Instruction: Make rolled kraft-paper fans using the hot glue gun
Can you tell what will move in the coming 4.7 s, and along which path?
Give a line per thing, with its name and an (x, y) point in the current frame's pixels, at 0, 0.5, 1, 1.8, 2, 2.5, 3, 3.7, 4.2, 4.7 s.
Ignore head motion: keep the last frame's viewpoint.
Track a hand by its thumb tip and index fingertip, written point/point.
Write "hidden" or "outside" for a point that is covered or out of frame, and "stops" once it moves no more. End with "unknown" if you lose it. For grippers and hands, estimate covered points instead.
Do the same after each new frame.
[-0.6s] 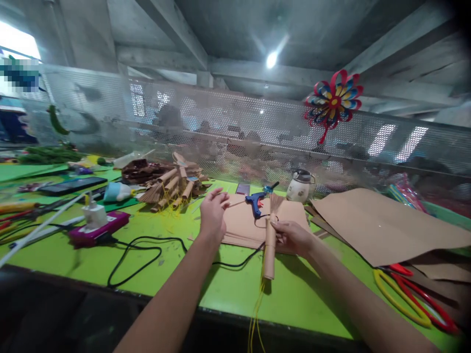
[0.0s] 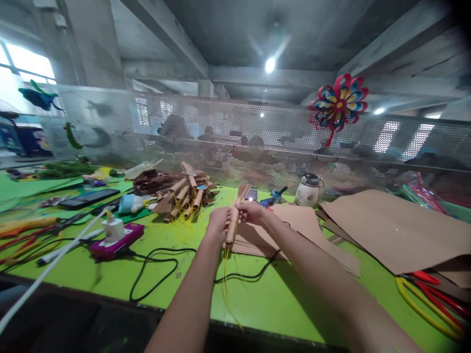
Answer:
rolled kraft-paper fan with yellow string: (235, 215) (232, 209) (236, 211) (249, 219) (248, 218) (249, 218) (253, 213) (255, 222) stops
blue hot glue gun: hidden hidden (267, 206) (282, 209) stops
thin yellow string: hidden hidden hidden hidden hidden hidden hidden hidden (287, 314) (231, 351)
left hand: (233, 210)/(232, 211) (235, 212)/(233, 210) (240, 214)/(236, 212) (251, 222)/(245, 219) (248, 221)/(243, 218) (246, 215)/(238, 210) (252, 211)/(248, 205) (317, 280)/(325, 264) (266, 312)/(261, 328) unknown
right hand: (233, 207)/(231, 209) (253, 209)/(253, 209) (273, 212)/(270, 207) (285, 224)/(284, 217) (286, 232)/(283, 227) (322, 220)/(323, 217) (347, 201)/(348, 205) (313, 280)/(309, 287) (316, 329)/(296, 307) (379, 300)/(359, 294)

